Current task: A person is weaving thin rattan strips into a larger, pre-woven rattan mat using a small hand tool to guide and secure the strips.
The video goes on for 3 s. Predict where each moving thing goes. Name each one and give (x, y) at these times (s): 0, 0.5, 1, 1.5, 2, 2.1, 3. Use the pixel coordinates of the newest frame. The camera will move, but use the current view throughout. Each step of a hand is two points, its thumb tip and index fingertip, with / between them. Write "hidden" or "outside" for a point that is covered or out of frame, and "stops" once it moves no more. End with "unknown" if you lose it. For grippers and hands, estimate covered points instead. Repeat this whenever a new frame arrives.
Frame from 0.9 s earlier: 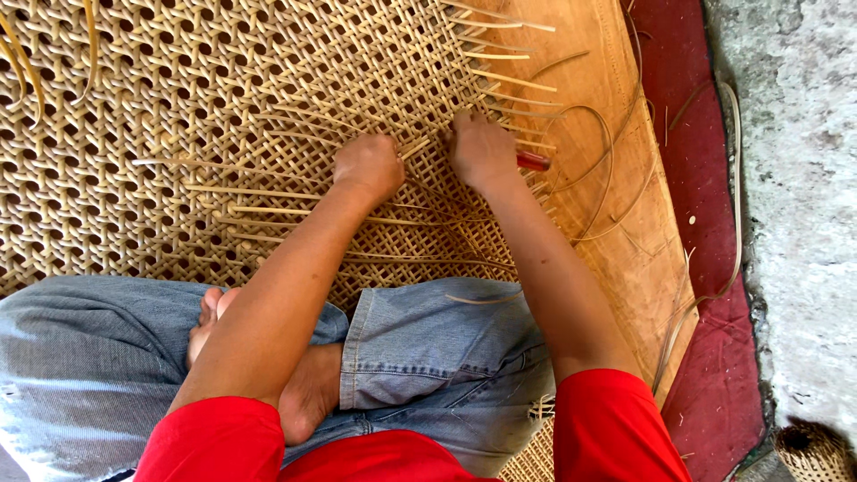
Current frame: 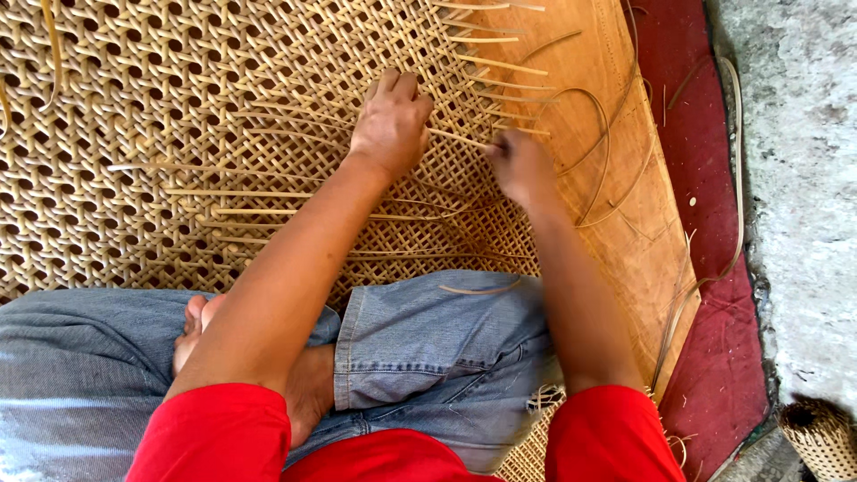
red-handled weaving tool: (536, 148) (546, 148) (538, 163) (531, 176) (533, 127) (533, 125) (593, 173)
thin rattan strip: (459, 138) (496, 143) (419, 148) (429, 143) (429, 146) (429, 147) (532, 153)
left hand: (420, 133)/(422, 124) (477, 157)/(465, 157) (411, 165)/(402, 162) (419, 162)/(412, 161) (412, 163)/(408, 162) (412, 164)/(407, 162) (460, 159)/(486, 141)
right hand: (491, 150)/(492, 160) (534, 143)/(533, 139) (435, 142)/(453, 142) (442, 129)/(458, 137) (462, 124)/(457, 122) (463, 126)/(458, 124) (576, 163)/(585, 174)

